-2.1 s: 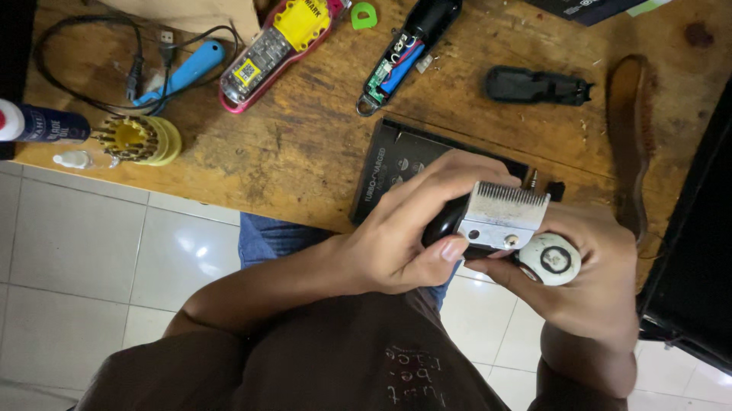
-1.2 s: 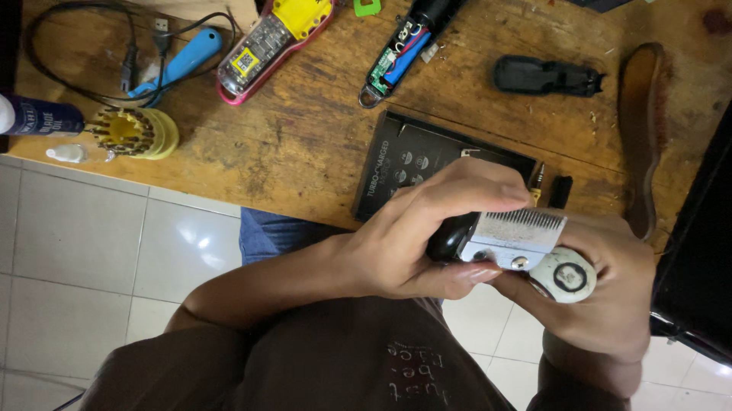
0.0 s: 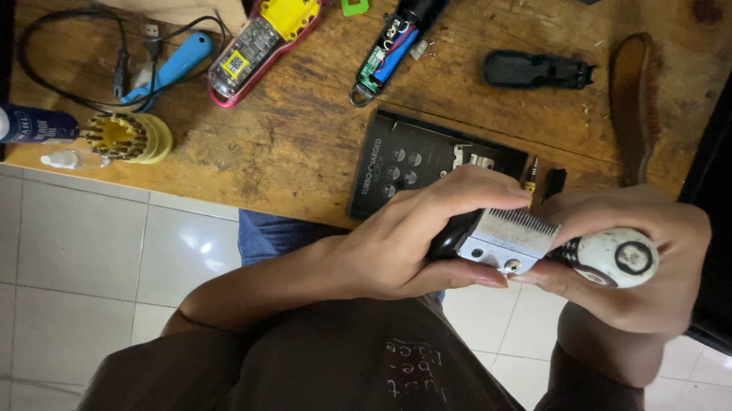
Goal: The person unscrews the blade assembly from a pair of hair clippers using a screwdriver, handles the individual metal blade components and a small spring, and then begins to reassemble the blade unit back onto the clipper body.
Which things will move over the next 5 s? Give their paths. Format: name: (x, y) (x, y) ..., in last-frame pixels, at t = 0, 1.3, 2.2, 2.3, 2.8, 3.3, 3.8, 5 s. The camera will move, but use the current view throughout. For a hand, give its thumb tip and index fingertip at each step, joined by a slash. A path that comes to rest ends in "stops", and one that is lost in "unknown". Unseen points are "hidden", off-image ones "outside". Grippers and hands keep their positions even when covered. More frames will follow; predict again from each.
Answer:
black hair clipper with silver blade: (489, 242) (459, 171) (458, 186) (459, 184) (351, 135) (334, 141) (322, 156) (336, 153)
red and white screwdriver: (606, 257) (567, 156) (532, 158) (535, 156) (684, 138) (667, 49) (546, 93) (536, 91)
open black trimmer with blue battery: (391, 46) (391, 46) (391, 46) (391, 46) (391, 46) (391, 46) (391, 46) outside
left hand: (495, 293)/(507, 204) (473, 184)/(475, 127) (485, 195)/(492, 146) (483, 195)/(490, 157) (360, 79)/(377, 63) (339, 84)/(356, 69) (327, 98)/(338, 89) (341, 100)/(355, 88)
right hand: (533, 270)/(545, 233) (488, 174)/(519, 151) (474, 180)/(487, 156) (477, 176)/(488, 155) outside (713, 14)/outside (514, 113)/(531, 83) (458, 6)/outside

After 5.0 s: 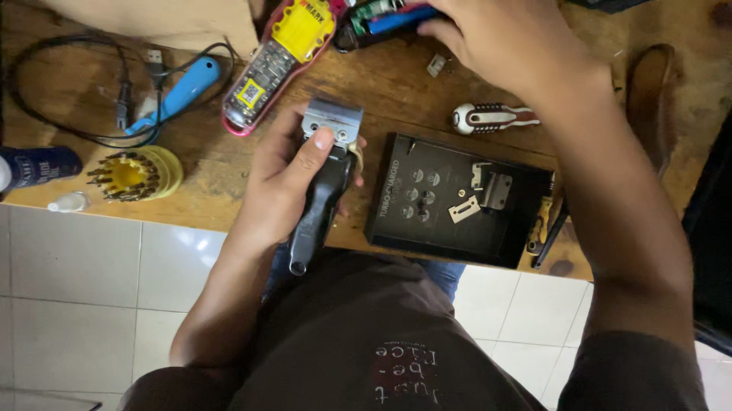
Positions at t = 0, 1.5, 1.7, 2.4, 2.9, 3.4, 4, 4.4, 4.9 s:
black hair clipper with silver blade: (324, 183) (327, 195) (322, 195) (294, 190) (293, 195) (307, 191) (348, 194) (378, 188) (435, 179)
black box tray: (460, 201) (438, 197) (443, 197) (604, 167) (453, 192) (440, 189) stops
open black trimmer with blue battery: (406, 16) (468, 67) stops
left hand: (324, 132)/(338, 118) (334, 146)/(345, 133) (328, 143)/(341, 130) (287, 135)/(303, 114) (282, 136)/(301, 117) (304, 142)/(321, 120) (359, 153)/(366, 131) (416, 173)/(411, 131) (453, 216)/(448, 145)
right hand: (433, 34)/(430, 7) (475, 169)/(488, 140) (491, 160)/(493, 142) (669, 151)/(671, 145) (502, 153)/(504, 139) (484, 187)/(495, 176) (458, 189)/(460, 180) (496, 185)/(497, 169) (488, 188)/(500, 172)

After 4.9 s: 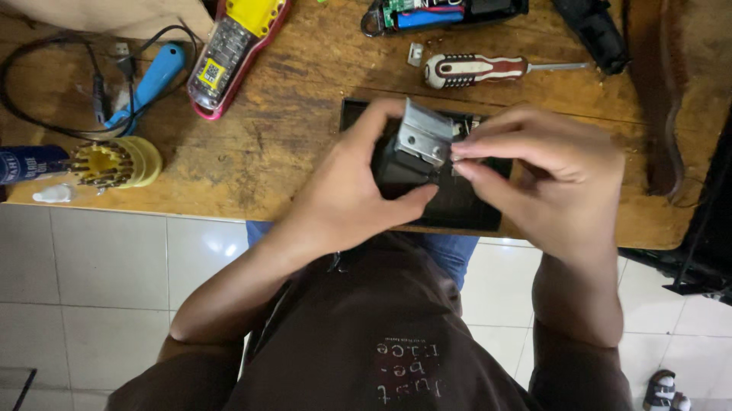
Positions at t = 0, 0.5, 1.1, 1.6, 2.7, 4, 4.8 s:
black hair clipper with silver blade: (407, 160) (428, 190) (431, 196) (426, 191) (423, 191) (407, 177) (415, 174)
red and white screwdriver: (498, 69) (498, 69) (498, 69) (498, 69) (498, 69) (498, 69) (694, 132)
small silver screw: (453, 160) (443, 187) (441, 184) (432, 175) (427, 174) (401, 162) (411, 160)
left hand: (430, 197)/(417, 124) (452, 223)/(450, 153) (452, 222)/(457, 157) (450, 226)/(451, 154) (444, 233)/(446, 157) (426, 218)/(427, 151) (441, 210)/(432, 150)
right hand: (462, 165)/(470, 147) (455, 191)/(453, 170) (456, 192)/(457, 173) (448, 182)/(439, 163) (436, 181)/(427, 160) (566, 71)/(569, 56) (623, 105)/(635, 62)

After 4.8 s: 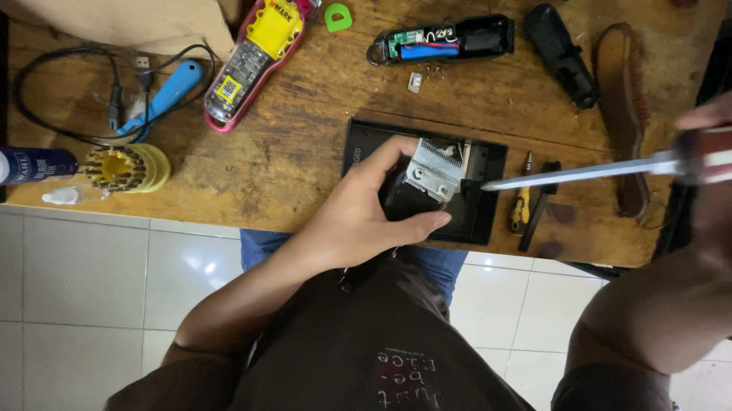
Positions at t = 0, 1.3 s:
red and white screwdriver: (681, 160) (590, 139)
right hand: (615, 132)/(626, 95) (675, 148)/(620, 100)

